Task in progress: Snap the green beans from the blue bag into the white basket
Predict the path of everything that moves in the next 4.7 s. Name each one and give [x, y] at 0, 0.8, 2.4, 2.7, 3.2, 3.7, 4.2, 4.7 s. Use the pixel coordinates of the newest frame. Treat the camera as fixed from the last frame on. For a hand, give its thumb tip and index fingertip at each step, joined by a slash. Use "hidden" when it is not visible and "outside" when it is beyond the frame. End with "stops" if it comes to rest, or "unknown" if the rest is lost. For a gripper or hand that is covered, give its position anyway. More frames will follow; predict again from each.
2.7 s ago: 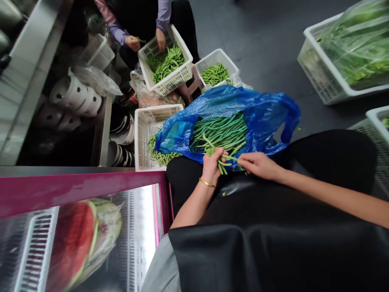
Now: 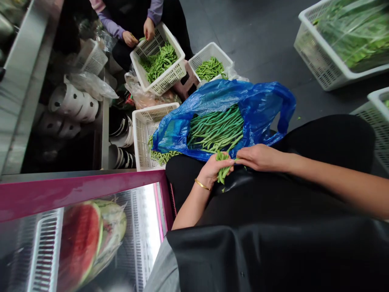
handful of snapped green bean pieces: [222, 166] [211, 160] hidden [223, 165] [228, 168] [227, 164] [136, 141] hidden
long green bean: hidden hidden [216, 163] [231, 149] [250, 153] [236, 169] hidden hidden
left hand: [237, 162]/[230, 162] [215, 151]/[215, 149] unknown
right hand: [236, 163]/[243, 164] [205, 127]/[208, 125] [228, 155]/[227, 152] [232, 152]/[237, 153] [240, 165]/[247, 168] [236, 177]/[239, 173] [238, 140]/[242, 145] [227, 122]/[230, 124]

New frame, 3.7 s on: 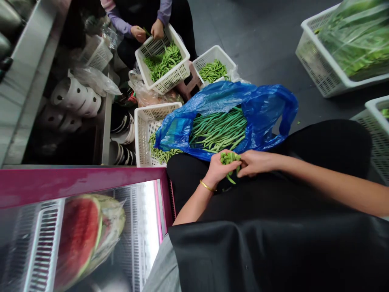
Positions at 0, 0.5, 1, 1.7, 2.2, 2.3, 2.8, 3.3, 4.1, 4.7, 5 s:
handful of snapped green bean pieces: [229, 161] [138, 136] hidden hidden hidden hidden hidden hidden hidden hidden hidden
long green bean: hidden hidden hidden [209, 145] [204, 130] [205, 134] [215, 143] [231, 141] [233, 135] [241, 124] [234, 138]
left hand: [243, 164]/[236, 158] [153, 133]/[145, 133] [230, 140]/[230, 141] [197, 137]/[203, 142] [182, 133]/[187, 132] [183, 132]/[189, 131] [207, 131]/[215, 135] [233, 150]/[232, 161] [230, 149]/[239, 154] [233, 147]/[234, 153] [225, 141]/[224, 147]
right hand: [237, 175]/[240, 171] [240, 138]/[244, 144] [230, 121]/[232, 124] [235, 156]/[232, 157] [234, 131]/[231, 130] [231, 137]/[229, 139] [235, 152]/[243, 158] [238, 149]/[235, 154] [232, 119]/[234, 123] [238, 130]/[239, 131] [230, 144]/[231, 147]

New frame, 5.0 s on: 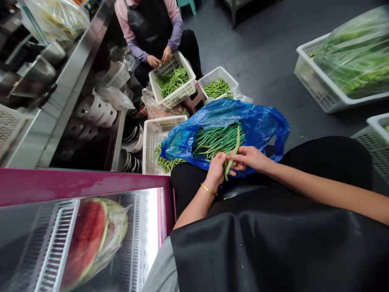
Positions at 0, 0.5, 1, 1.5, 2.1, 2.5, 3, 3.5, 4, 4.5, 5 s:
long green bean: [235, 151] [233, 157] [230, 174] [235, 160] hidden hidden hidden hidden hidden hidden hidden
handful of snapped green bean pieces: hidden hidden hidden hidden [190, 120] [193, 136] [217, 161] [216, 161] [218, 164] [227, 173] [210, 151]
long green bean: hidden hidden hidden hidden hidden [221, 118] [233, 156] [230, 163] [230, 156] [237, 157] [236, 175]
left hand: [226, 153]/[226, 159] [233, 158]/[229, 160] [241, 176]/[237, 182] [246, 155]/[245, 165] [189, 108]/[191, 113] [201, 127]/[202, 132] [225, 147]/[227, 150] [225, 152]/[215, 149] [222, 150]/[221, 153] [234, 160]/[239, 167] [220, 147]/[223, 154]
right hand: [230, 157]/[232, 159] [234, 163]/[241, 168] [242, 171]/[244, 172] [241, 147]/[245, 159] [245, 112]/[249, 98] [226, 124]/[230, 126] [229, 153]/[237, 159] [240, 172]/[243, 176] [245, 158]/[250, 168] [247, 134]/[244, 135] [236, 160]/[239, 164]

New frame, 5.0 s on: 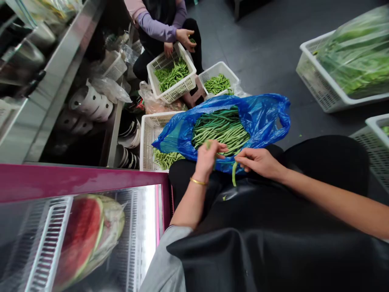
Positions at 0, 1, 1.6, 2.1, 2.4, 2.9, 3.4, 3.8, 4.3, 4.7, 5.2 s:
handful of snapped green bean pieces: [209, 148] [214, 160] [221, 159] [224, 168] [211, 170] [219, 160] [217, 162] [217, 160] [223, 158] [221, 163] [212, 160]
long green bean: hidden hidden [228, 148] [233, 159] [226, 160] hidden hidden hidden hidden hidden hidden
long green bean: hidden hidden hidden hidden hidden hidden hidden [213, 133] [212, 140] [212, 141] [244, 149]
left hand: [220, 143]/[222, 150] [223, 149]/[216, 155] [223, 143]/[223, 143] [237, 163]/[240, 161] [226, 167]/[227, 171] [218, 146]/[219, 153] [220, 150]/[222, 149] [220, 146]/[220, 148] [226, 145]/[223, 146] [222, 148]/[224, 150] [209, 145]/[209, 150]
right hand: [236, 156]/[238, 161] [200, 115]/[209, 113] [238, 151]/[236, 154] [235, 142]/[233, 147] [261, 178]/[273, 178] [221, 158]/[222, 159] [217, 114]/[218, 118] [230, 139]/[233, 142] [234, 158]/[238, 165] [248, 176]/[248, 175] [235, 148]/[235, 148]

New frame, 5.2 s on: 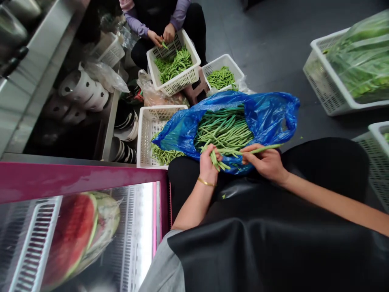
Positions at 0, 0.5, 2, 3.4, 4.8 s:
handful of snapped green bean pieces: [216, 160] [230, 168] [213, 157] [208, 163] [139, 123]
left hand: [215, 144]/[213, 150] [245, 176]/[237, 168] [219, 145]/[215, 143] [208, 150]/[207, 145] [156, 123]/[148, 115]
right hand: [244, 150]/[243, 150] [244, 171]/[246, 174] [235, 155]/[240, 156] [251, 150]/[253, 153] [260, 170]/[259, 165]

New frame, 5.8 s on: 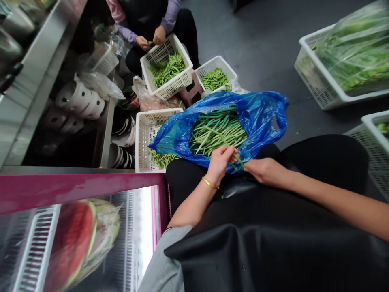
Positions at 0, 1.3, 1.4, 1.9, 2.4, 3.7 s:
long green bean: [238, 159] [232, 165] [231, 164] [227, 164] [181, 150] [220, 164]
left hand: [235, 144]/[237, 151] [232, 156]/[229, 166] [232, 155]/[228, 165] [228, 142]/[227, 154] [181, 135]/[186, 141] [229, 154]/[233, 153]
right hand: [247, 170]/[246, 173] [233, 165]/[241, 169] [233, 163]/[240, 166] [228, 169]/[237, 174] [201, 150]/[201, 151] [259, 158]/[255, 158]

